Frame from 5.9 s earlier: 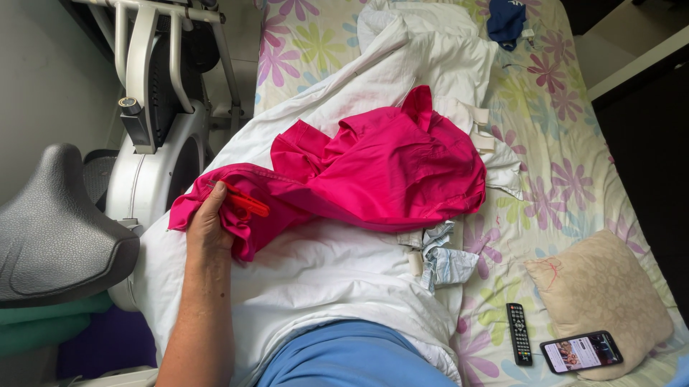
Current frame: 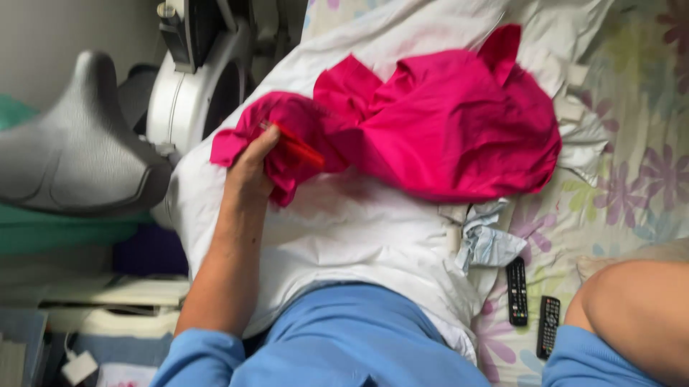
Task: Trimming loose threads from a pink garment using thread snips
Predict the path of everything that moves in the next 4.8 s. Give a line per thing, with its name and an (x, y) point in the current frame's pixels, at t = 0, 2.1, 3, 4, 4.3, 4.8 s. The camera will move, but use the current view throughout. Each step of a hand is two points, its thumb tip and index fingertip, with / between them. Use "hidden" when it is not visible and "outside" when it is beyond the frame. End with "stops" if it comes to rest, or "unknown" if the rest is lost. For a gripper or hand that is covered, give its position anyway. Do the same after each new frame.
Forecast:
pink garment: (420, 124) (386, 126) (370, 150) (387, 144) (381, 142) (369, 148)
red thread snips: (299, 147) (310, 201) (372, 177) (341, 123) (334, 113) (303, 157)
left hand: (278, 124)/(286, 118) (269, 140)/(273, 140) (246, 150)/(257, 144) (235, 150)/(251, 150) (265, 156)/(270, 155) (253, 154)/(265, 156)

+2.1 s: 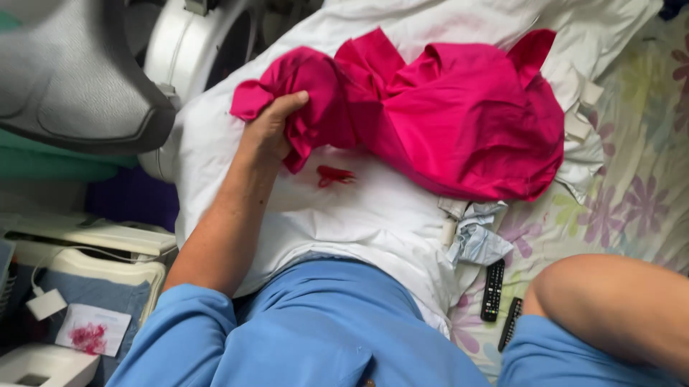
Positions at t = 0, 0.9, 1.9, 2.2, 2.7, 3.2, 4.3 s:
pink garment: (431, 116) (422, 134) (435, 134) (433, 130) (422, 132) (426, 130) (425, 124)
red thread snips: (335, 175) (413, 164) (395, 102) (392, 90) (353, 127) (367, 114) (379, 121)
left hand: (310, 103)/(312, 104) (294, 106)/(305, 103) (276, 104)/(293, 109) (311, 118)/(315, 118) (297, 112)/(309, 117) (299, 115)/(303, 118) (319, 121)/(327, 117)

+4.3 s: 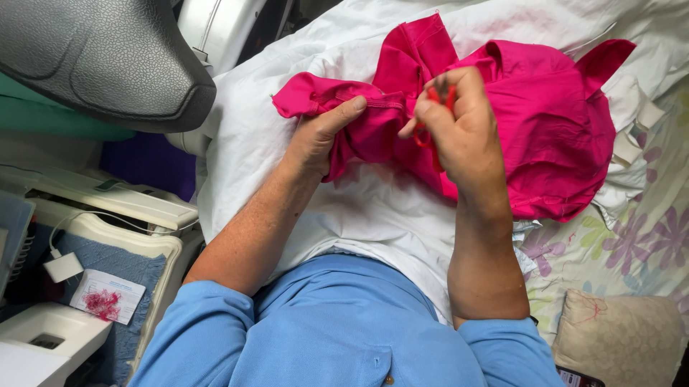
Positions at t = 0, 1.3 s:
red thread snips: (436, 113) (401, 121)
right hand: (418, 103)/(426, 95) (391, 126)/(387, 118)

